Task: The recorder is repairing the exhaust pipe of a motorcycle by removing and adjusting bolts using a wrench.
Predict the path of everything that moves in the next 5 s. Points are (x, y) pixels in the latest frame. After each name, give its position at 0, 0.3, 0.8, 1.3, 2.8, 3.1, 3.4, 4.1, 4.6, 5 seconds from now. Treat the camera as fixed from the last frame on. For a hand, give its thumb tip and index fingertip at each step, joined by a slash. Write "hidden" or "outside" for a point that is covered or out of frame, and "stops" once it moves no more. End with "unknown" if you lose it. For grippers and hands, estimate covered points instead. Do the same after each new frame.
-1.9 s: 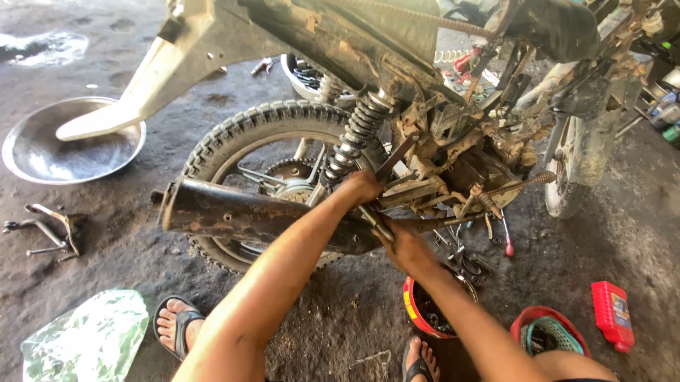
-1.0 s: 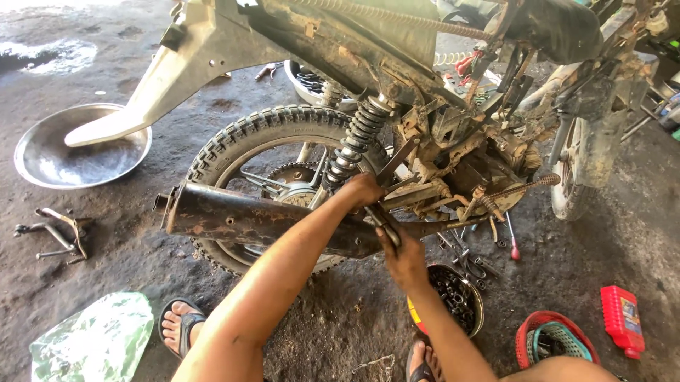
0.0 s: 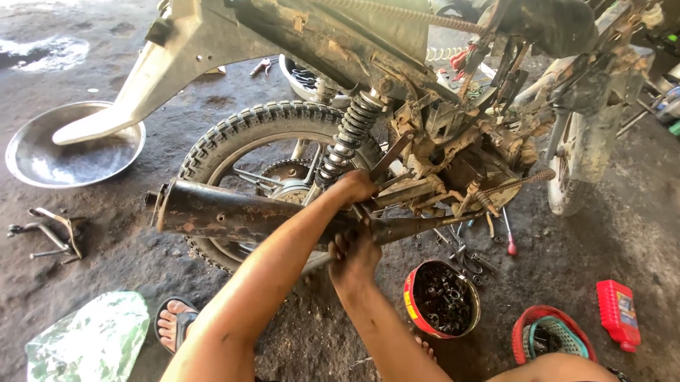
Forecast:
L-shaped metal socket wrench: (336, 250) (372, 227) (375, 226) (374, 226) (422, 172) (380, 170) (426, 173) (372, 227) (374, 231) (369, 225)
right hand: (365, 224)/(356, 230) (369, 232)/(371, 226) (397, 230)/(371, 215) (373, 237)/(368, 224) (392, 221)/(381, 215) (387, 219)/(389, 207) (391, 219)/(372, 213) (368, 237)/(367, 218) (370, 236)/(370, 227) (388, 231)/(377, 222)

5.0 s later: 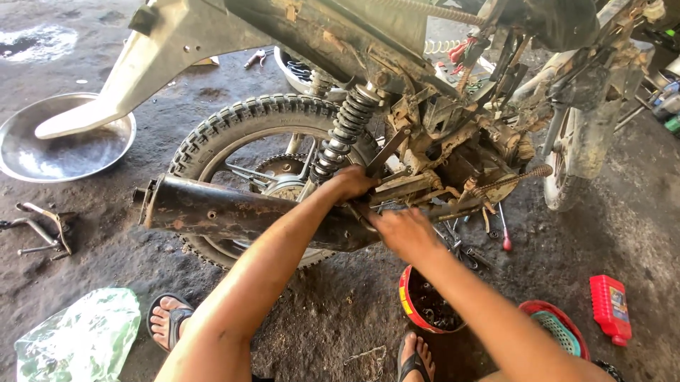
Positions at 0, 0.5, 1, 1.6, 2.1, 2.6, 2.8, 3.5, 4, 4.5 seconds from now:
L-shaped metal socket wrench: (367, 220) (417, 159) (438, 189) (369, 224) (388, 227) (379, 237) (367, 245) (362, 244) (377, 234) (387, 215)
left hand: (380, 183)/(367, 189) (382, 182)/(370, 186) (380, 183)/(368, 189) (381, 182)/(369, 183) (384, 186)/(362, 174) (384, 177)/(372, 178) (384, 177)/(365, 179) (388, 175)/(367, 190) (388, 171)/(374, 186) (386, 178)/(374, 182)
right hand: (386, 226)/(375, 217) (394, 214)/(393, 210) (388, 223)/(363, 212) (387, 226)/(378, 210) (416, 221)/(423, 202) (390, 244)/(396, 251) (358, 252)/(360, 277) (357, 261)/(358, 286) (401, 234)/(404, 236) (427, 189)/(434, 196)

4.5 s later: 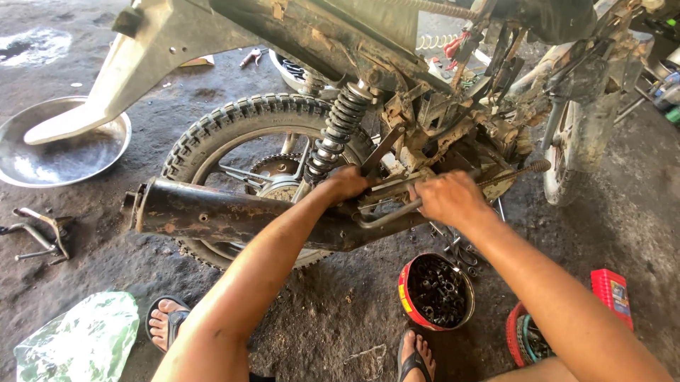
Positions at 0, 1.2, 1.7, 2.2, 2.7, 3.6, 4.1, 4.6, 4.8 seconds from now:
L-shaped metal socket wrench: (382, 220) (378, 237) (380, 239) (375, 237) (373, 236) (373, 237) (369, 234) (344, 315) (345, 340)
left hand: (381, 182)/(370, 186) (377, 185)/(364, 185) (378, 185)/(366, 182) (381, 167)/(371, 178) (385, 164)/(371, 188) (387, 161)/(377, 180) (385, 163)/(375, 179) (390, 166)/(371, 165) (385, 164)/(375, 174)
right hand: (422, 193)/(430, 199) (401, 231)/(406, 236) (396, 236)/(402, 248) (397, 234)/(403, 248) (390, 239)/(397, 255) (378, 254)/(380, 263) (371, 253)/(375, 271) (366, 316)/(369, 320) (358, 342)/(369, 349)

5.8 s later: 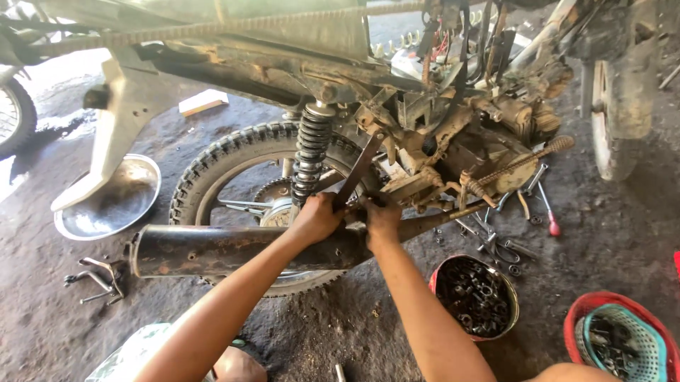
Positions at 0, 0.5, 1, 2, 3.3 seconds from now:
small silver combination wrench: hidden hidden (343, 325) (349, 310) (349, 310)
left hand: (346, 213)/(334, 207) (332, 212)/(316, 208) (328, 214)/(316, 204) (312, 221)/(293, 226) (269, 238)/(257, 244)
right hand: (359, 201)/(365, 194) (366, 248)/(364, 245) (334, 337)/(325, 326) (441, 309)/(435, 293) (431, 320)/(433, 302)

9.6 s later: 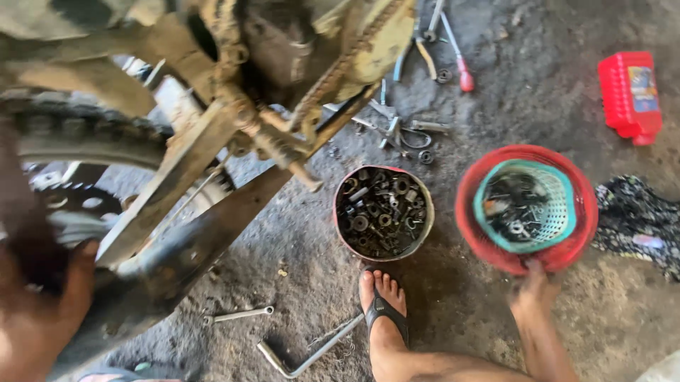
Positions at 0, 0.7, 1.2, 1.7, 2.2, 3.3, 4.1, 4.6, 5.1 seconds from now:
nested red and teal plastic baskets of bolts: (527, 210) (298, 269) (298, 276) stops
left hand: (86, 262)/(56, 279) (264, 331)/(271, 312) (309, 253)/(308, 248) (319, 248)/(315, 245) (215, 313)/(199, 298) (71, 277)/(61, 271) (72, 276)/(63, 268) (83, 274)/(66, 256) (129, 241)/(124, 245)
right hand: (527, 262)/(543, 248) (348, 259)/(352, 260) (355, 257)/(361, 239) (353, 260)/(351, 246) (259, 270)/(259, 252) (141, 218)/(139, 215) (171, 207)/(156, 208) (168, 225)/(143, 221) (258, 321)/(255, 315)

